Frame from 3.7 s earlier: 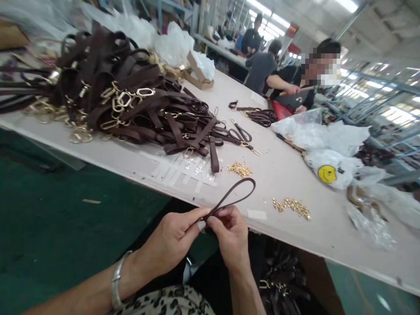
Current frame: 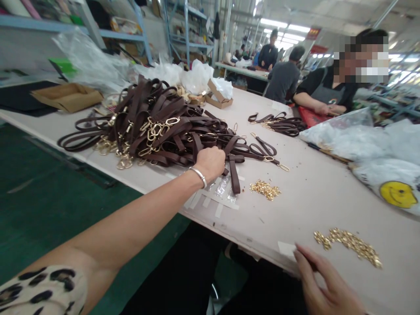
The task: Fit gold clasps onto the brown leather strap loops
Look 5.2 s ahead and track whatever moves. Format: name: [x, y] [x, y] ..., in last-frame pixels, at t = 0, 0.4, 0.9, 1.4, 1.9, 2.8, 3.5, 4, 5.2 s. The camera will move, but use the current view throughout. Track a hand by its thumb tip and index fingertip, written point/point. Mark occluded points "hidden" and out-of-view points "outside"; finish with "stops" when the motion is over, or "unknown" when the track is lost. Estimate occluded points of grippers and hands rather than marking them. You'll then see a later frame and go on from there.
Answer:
brown leather strap loop with gold clasp: [229, 146] [227, 146] [227, 142] [245, 199] [253, 212] [247, 215] [252, 223] [251, 220] [293, 287]
left hand: [222, 163]/[219, 161] [221, 159]/[221, 159] [223, 151]/[230, 154] [236, 232]/[242, 212] [233, 244]/[242, 234] [228, 240]/[235, 229] [240, 250]/[241, 241] [235, 250]/[243, 241] [254, 292]/[262, 296]

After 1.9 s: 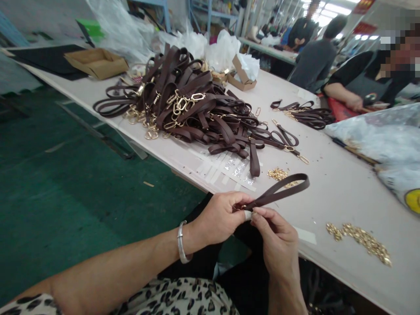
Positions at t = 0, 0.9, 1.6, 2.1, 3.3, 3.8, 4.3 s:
brown leather strap loop with gold clasp: [276, 192] [266, 195] [271, 202] [271, 200] [302, 259] hidden hidden
brown leather strap loop with gold clasp: [254, 159] [254, 159] [254, 159] [254, 159] [254, 159] [254, 159] [262, 163]
left hand: [253, 216]/[262, 209] [247, 213]/[252, 206] [258, 223]/[258, 216] [253, 222]/[260, 216] [268, 258]/[275, 261] [266, 204]/[278, 201] [259, 151]/[263, 155]
right hand: [256, 215]/[255, 212] [334, 235]/[336, 232] [330, 229]/[328, 225] [263, 223]/[264, 219] [267, 264]/[265, 246] unknown

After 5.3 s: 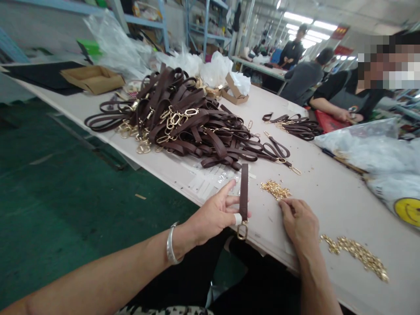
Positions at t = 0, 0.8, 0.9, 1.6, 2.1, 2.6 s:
brown leather strap loop with gold clasp: [244, 196] [253, 212] [256, 215] [253, 217] [266, 229] [252, 214]
left hand: [249, 220]/[238, 182] [250, 238]/[251, 221] [248, 239]/[250, 219] [243, 249]/[251, 239] [242, 255]/[255, 249] [248, 247]/[250, 246]
right hand: [283, 202]/[282, 202] [266, 232]/[265, 226] [258, 233]/[258, 226] [247, 242]/[245, 241] [251, 250]/[255, 253] [325, 243]/[320, 235]

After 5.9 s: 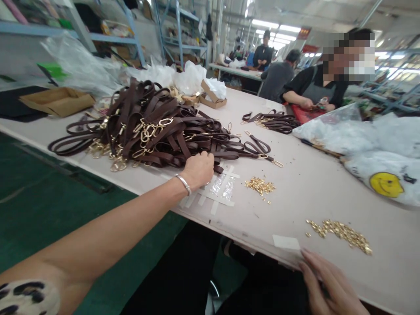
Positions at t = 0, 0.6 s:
left hand: [210, 167]/[210, 163] [207, 173]/[208, 173]
right hand: [296, 261]/[292, 245] [275, 215]/[276, 207]

